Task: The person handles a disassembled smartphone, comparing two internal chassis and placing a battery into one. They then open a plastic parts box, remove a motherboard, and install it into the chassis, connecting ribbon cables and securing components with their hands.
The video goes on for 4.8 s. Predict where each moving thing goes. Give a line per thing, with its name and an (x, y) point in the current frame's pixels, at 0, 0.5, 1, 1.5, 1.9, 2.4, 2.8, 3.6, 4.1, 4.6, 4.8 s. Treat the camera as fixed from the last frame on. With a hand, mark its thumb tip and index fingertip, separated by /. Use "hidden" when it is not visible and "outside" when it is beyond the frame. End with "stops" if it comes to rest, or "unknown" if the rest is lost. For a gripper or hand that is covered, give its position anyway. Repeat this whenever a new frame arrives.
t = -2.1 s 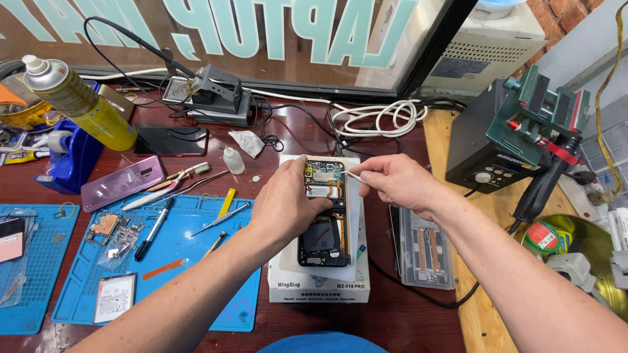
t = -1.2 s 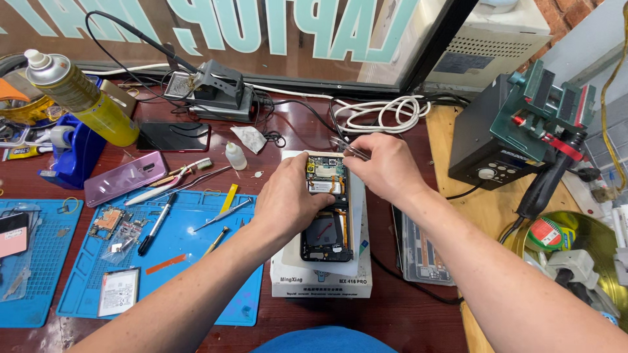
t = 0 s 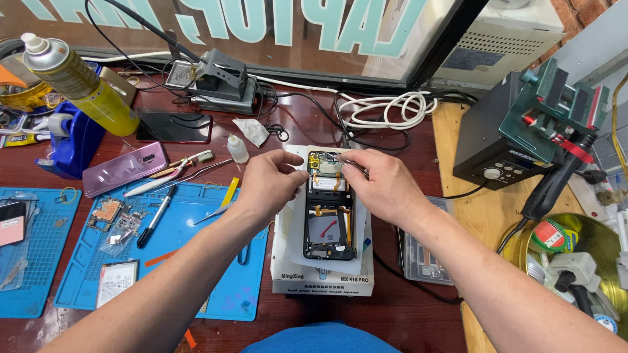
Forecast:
curved metal tweezers: (351, 165) (351, 166) (342, 165) (340, 181) (362, 175) (364, 174) (364, 175) (368, 165) (370, 157) (380, 158) (373, 158)
left hand: (307, 174)/(302, 165) (308, 171)/(304, 162) (310, 172)/(303, 161) (312, 182)/(303, 164) (317, 189)/(318, 168) (331, 194)/(321, 154) (343, 192)/(335, 161) (317, 188)/(309, 170) (315, 185)/(318, 165) stops
right hand: (343, 167)/(338, 153) (346, 169)/(344, 161) (337, 169)/(335, 162) (338, 184)/(334, 175) (354, 180)/(351, 170) (363, 183)/(362, 171) (368, 182)/(367, 172) (353, 177)/(353, 174) (355, 167)/(356, 166) (366, 171)/(365, 164) (359, 170)/(358, 166)

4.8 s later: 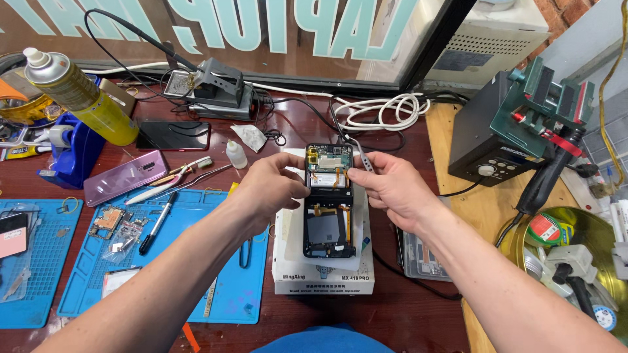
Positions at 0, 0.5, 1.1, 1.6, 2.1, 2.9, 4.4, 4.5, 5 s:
curved metal tweezers: (365, 160) (360, 165) (351, 178) (349, 181) (345, 179) (347, 180) (329, 177) stops
left hand: (307, 191)/(311, 170) (306, 193)/(302, 168) (310, 187)/(300, 160) (311, 189)/(300, 156) (310, 189)/(300, 155) (310, 190)/(301, 157) (310, 186)/(312, 180) stops
right hand: (352, 172)/(351, 168) (345, 176)/(349, 168) (349, 179)/(348, 175) (347, 185)/(349, 179) (348, 181)/(348, 176) (345, 185)/(346, 180) (333, 181)/(337, 181) stops

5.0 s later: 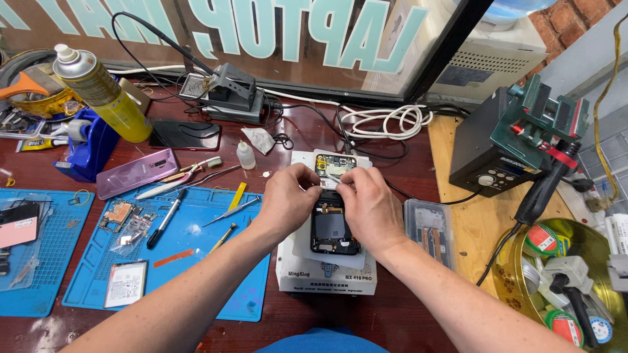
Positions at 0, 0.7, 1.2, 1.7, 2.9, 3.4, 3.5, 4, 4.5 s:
left hand: (318, 187)/(316, 181) (317, 190)/(307, 162) (318, 190)/(308, 163) (317, 190)/(314, 178) (320, 190)/(304, 169) (317, 188)/(316, 179) (317, 190)/(318, 178) (319, 190)/(318, 180) (312, 176)/(314, 170)

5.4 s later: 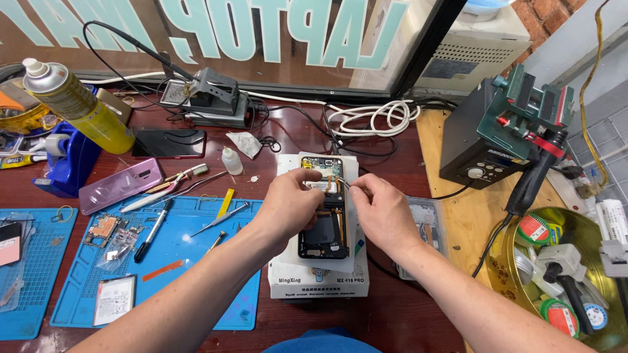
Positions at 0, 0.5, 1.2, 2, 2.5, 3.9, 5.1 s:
open black smartphone chassis: (323, 207) (322, 207) (322, 207) (320, 207) (321, 208) (320, 207) (305, 197)
curved metal tweezers: (348, 185) (347, 190) (354, 178) (350, 173) (351, 173) (358, 172) (356, 174)
left hand: (320, 197)/(322, 177) (329, 208)/(329, 179) (328, 210)/(330, 179) (327, 213)/(331, 179) (328, 214)/(331, 180) (326, 213)/(329, 183) (319, 205)/(302, 168)
right hand: (353, 187)/(354, 187) (351, 194)/(352, 191) (357, 184)/(358, 179) (354, 175)/(353, 173) (354, 173)/(354, 172) (357, 175)/(358, 176) (334, 182)/(337, 180)

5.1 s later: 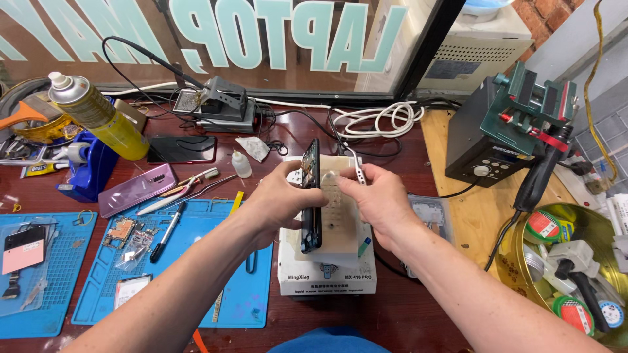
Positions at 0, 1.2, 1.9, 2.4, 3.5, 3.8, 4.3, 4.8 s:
open black smartphone chassis: (311, 196) (315, 209) stops
curved metal tweezers: (360, 173) (326, 164) (178, 246) hidden hidden hidden hidden hidden
small SIM tray: (334, 175) (337, 155) hidden hidden hidden (356, 170) (274, 161) (330, 157)
tiny white SIM card: (260, 181) (260, 181) (260, 181) hidden hidden hidden (278, 162) (334, 156)
left hand: (324, 202)/(307, 168) (324, 166)/(317, 166) (184, 232)/(177, 230) (250, 181)/(253, 178) (251, 188)/(249, 183) (256, 176)/(253, 171) (269, 166)/(272, 156) (272, 176)/(276, 174)
right hand: (339, 181)/(341, 179) (337, 160)/(339, 153) (286, 158)/(288, 154) (324, 175)/(322, 167) (361, 189)/(362, 186) (361, 174)/(360, 172) (277, 156)/(280, 160) (334, 155)/(334, 160)

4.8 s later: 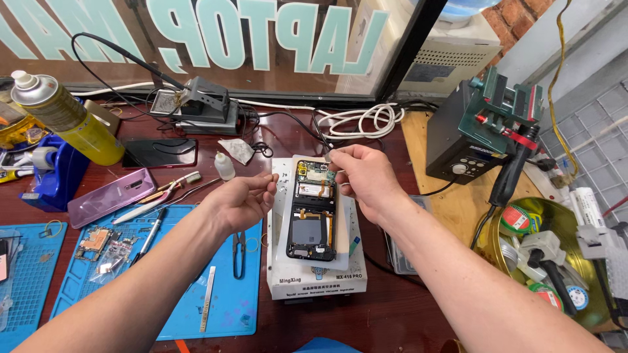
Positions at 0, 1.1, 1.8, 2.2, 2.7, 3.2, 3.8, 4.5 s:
small SIM tray: (329, 157) (354, 173) (341, 165) (333, 164) (335, 157) (339, 160) (339, 164) (336, 174)
tiny white SIM card: (329, 157) hidden (342, 164) (334, 163) (335, 156) (341, 159) (339, 164) hidden
left hand: (267, 178)/(271, 176) (345, 203)/(305, 161) (333, 199)/(305, 169) (327, 197)/(311, 171) (327, 197)/(312, 174) (334, 203)/(301, 182) (334, 209)/(299, 185) (342, 210)/(302, 181)
right hand: (332, 155)/(332, 160) (360, 170)/(361, 169) (347, 161)/(349, 161) (341, 161)/(342, 161) (341, 154)/(341, 153) (345, 157)/(346, 156) (346, 159)/(346, 159) (338, 174)/(335, 178)

